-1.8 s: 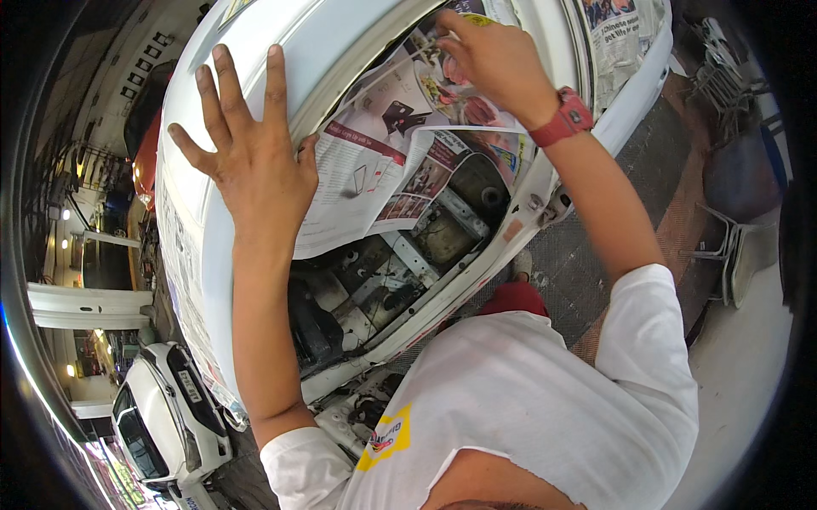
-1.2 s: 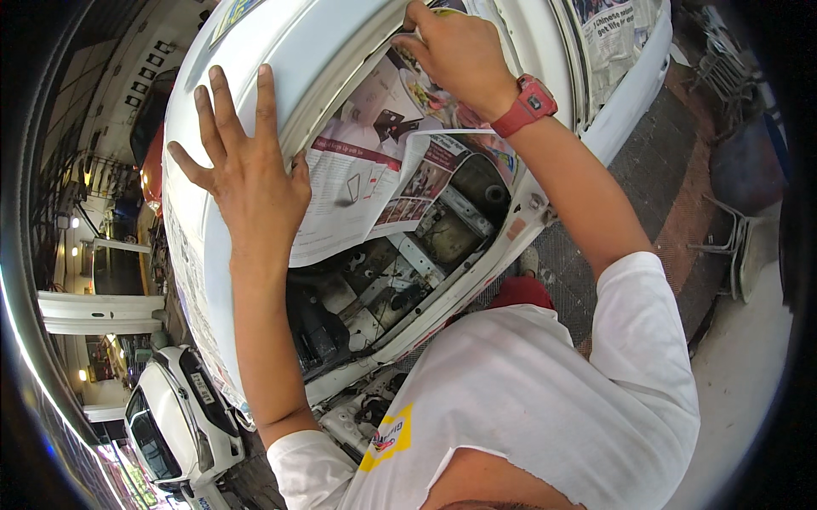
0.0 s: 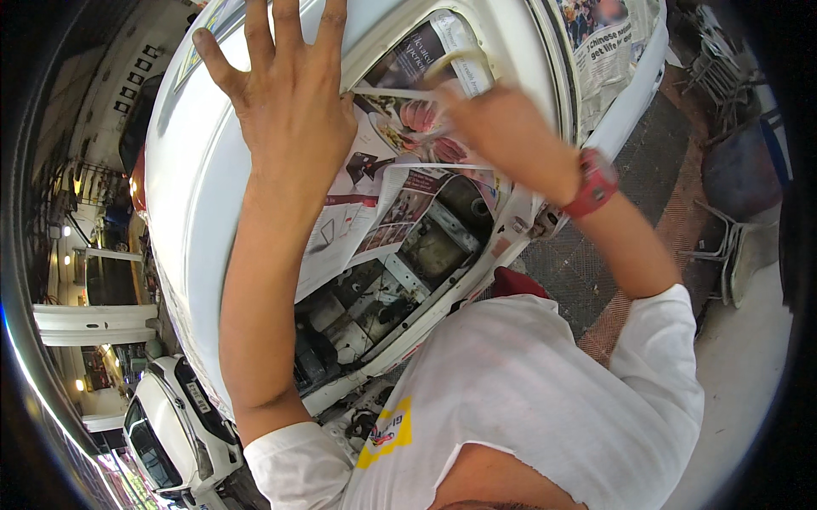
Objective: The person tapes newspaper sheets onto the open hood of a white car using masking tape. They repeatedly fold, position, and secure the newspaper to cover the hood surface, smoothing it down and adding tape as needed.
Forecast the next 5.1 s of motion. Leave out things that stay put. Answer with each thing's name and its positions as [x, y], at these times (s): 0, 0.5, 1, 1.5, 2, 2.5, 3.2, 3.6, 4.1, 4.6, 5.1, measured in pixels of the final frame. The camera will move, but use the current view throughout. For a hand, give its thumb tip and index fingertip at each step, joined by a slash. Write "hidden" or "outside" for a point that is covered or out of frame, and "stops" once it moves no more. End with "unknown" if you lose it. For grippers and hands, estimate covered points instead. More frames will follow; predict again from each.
roll of masking tape: [460, 76] [480, 63] [501, 50] [519, 39] [549, 32] [531, 4] outside outside [587, 126] [566, 123] [511, 137]
newspaper sheet with pink food advert: [383, 163] [391, 155] [385, 160] [383, 161] [383, 160] [371, 165] [372, 172] [432, 146] stops
left hand: [331, 91]/outside [345, 86]/outside [397, 21]/outside [408, 3]/outside [414, 18]/outside [421, 17]/outside [434, 12]/outside [418, 2]/outside outside [336, 84]/[320, 22] [301, 140]/[277, 87]
right hand: [445, 120]/[428, 79] [444, 25]/[449, 20] [445, 23]/[445, 21] [469, 49]/[484, 44] [456, 58]/[481, 29] [444, 21]/[457, 17] [452, 21]/[461, 9] [496, 33]/[505, 11] [530, 166]/[539, 157] [519, 177]/[525, 166] [471, 194]/[471, 179]

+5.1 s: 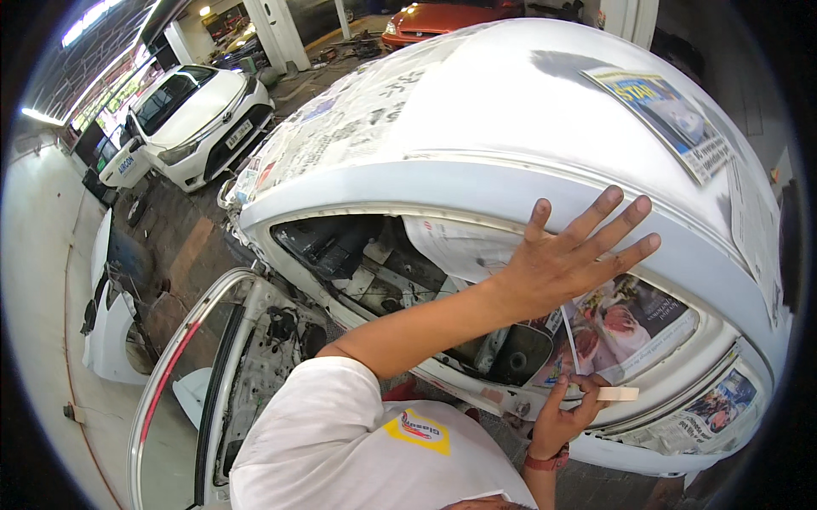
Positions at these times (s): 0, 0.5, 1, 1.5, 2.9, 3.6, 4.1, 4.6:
roll of masking tape: [617, 394] [600, 297] [583, 300] [520, 360] [558, 473] [573, 472] [534, 451] [519, 462]
newspaper sheet with pink food advert: [574, 316] [560, 291] [568, 299] [558, 294] [545, 263] [541, 260] [545, 267] [550, 281]
left hand: [598, 248]/[643, 227] [438, 231]/[429, 198] [353, 254]/[336, 223] [420, 233]/[422, 225] [400, 192]/[401, 191] [357, 181]/[377, 171] [365, 222]/[373, 204] [557, 403]/[563, 388]
right hand: [566, 379]/[578, 375] [614, 276]/[634, 265] [598, 267]/[629, 259] [507, 354]/[539, 345] [541, 460]/[550, 453] [557, 463]/[567, 454] [516, 441]/[527, 432] [502, 447]/[514, 442]

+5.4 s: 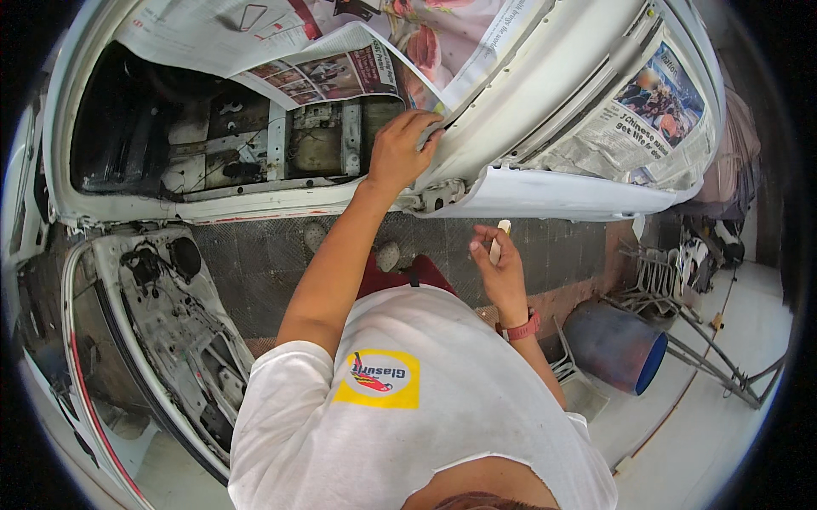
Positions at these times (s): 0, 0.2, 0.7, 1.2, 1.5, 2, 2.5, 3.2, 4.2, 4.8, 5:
newspaper sheet with pink food advert: [338, 36] [344, 40] [343, 31] [346, 7] [347, 13] [347, 23] [346, 20] [343, 17] [340, 9] stops
left hand: [439, 133]/[438, 118] [442, 134]/[438, 117] [439, 128]/[434, 109] [446, 133]/[445, 119] [448, 138]/[444, 123] [438, 134]/[443, 124] [419, 134]/[429, 125] [441, 122]/[448, 116] [435, 123]/[443, 113] [331, 189]/[332, 172] [270, 171]/[262, 149]

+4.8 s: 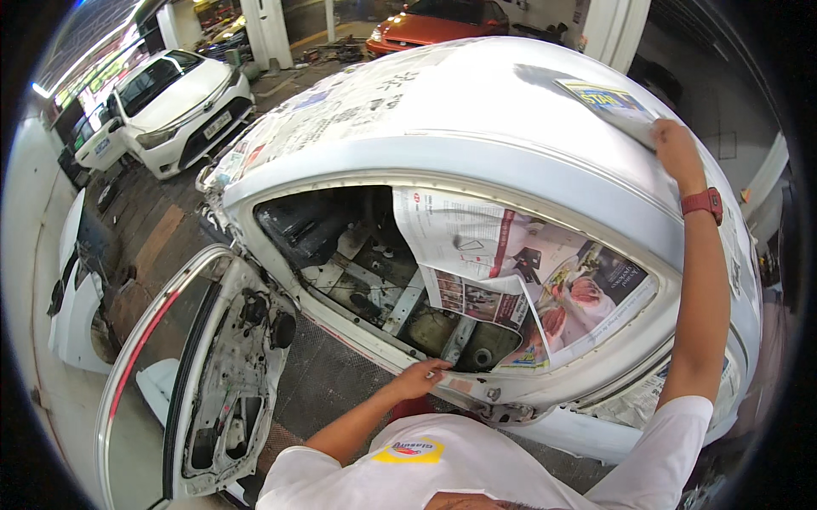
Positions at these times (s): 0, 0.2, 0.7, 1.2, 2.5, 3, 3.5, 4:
roll of masking tape: [738, 125] [725, 81] [626, 358] [489, 460] hidden hidden hidden hidden
folded bundle of newspaper: [613, 108] [640, 60] [427, 439] [436, 480] [375, 474] [394, 465] [552, 380] [712, 159]
newspaper sheet with basketball player photo: hidden hidden hidden hidden hidden [575, 403] [694, 421] [672, 507]
left hand: [446, 375]/[451, 364] [426, 346]/[427, 327] [396, 469]/[345, 423] [427, 490]/[413, 458] outside [350, 504]/[326, 477] [504, 365]/[494, 331] [668, 102]/[658, 96]
right hand: [659, 129]/[658, 121] [695, 72]/[696, 64] [578, 414]/[573, 398] [455, 506]/[453, 466] [461, 451]/[437, 450] [585, 455]/[585, 434] [689, 425]/[705, 408] [696, 462]/[710, 457]

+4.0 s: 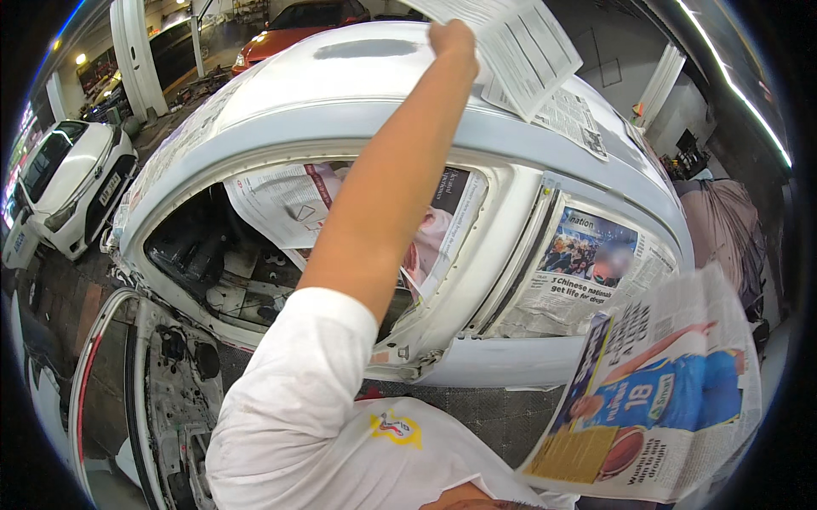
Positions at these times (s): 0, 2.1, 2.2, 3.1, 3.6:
folded bundle of newspaper: [517, 48] [559, 219] [560, 192] hidden hidden
newspaper sheet with basketball player photo: [651, 395] [640, 385] [640, 378] [587, 476] [521, 424]
left hand: [453, 21]/[447, 21] [486, 131]/[486, 117] [489, 67]/[492, 61] [540, 144]/[522, 58] [431, 463]/[435, 417]
right hand: [649, 339]/[668, 329] [673, 371]/[692, 364] [674, 383]/[692, 377] outside [620, 410]/[606, 398]

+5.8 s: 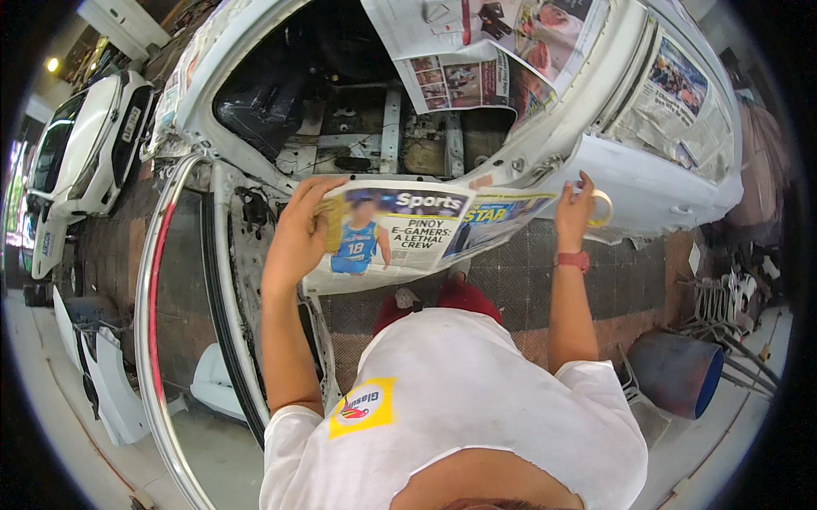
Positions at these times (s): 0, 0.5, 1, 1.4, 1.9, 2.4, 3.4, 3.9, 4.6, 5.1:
roll of masking tape: [595, 209] [425, 227] [411, 233] [404, 234] [385, 228] [374, 222] hidden hidden hidden hidden
newspaper sheet with basketball player photo: [440, 229] [399, 238] [409, 214] [414, 214] [360, 257] [354, 264] [325, 280] [329, 275] [401, 257] [417, 255]
left hand: [323, 216]/[338, 189] [413, 221]/[409, 202] [403, 235]/[396, 217] [382, 225]/[377, 223] [354, 242]/[352, 221] [333, 245]/[336, 237] [227, 285]/[230, 285] [206, 257]/[215, 263] [416, 214]/[412, 206] [439, 208]/[445, 185]
right hand: [564, 187]/[578, 173] [428, 251]/[429, 209] [413, 259]/[413, 241] [406, 245]/[406, 234] [369, 229]/[384, 227] [363, 249]/[358, 230] [383, 215]/[367, 211] [407, 218]/[414, 223] [471, 218]/[481, 216] [457, 207]/[461, 197]

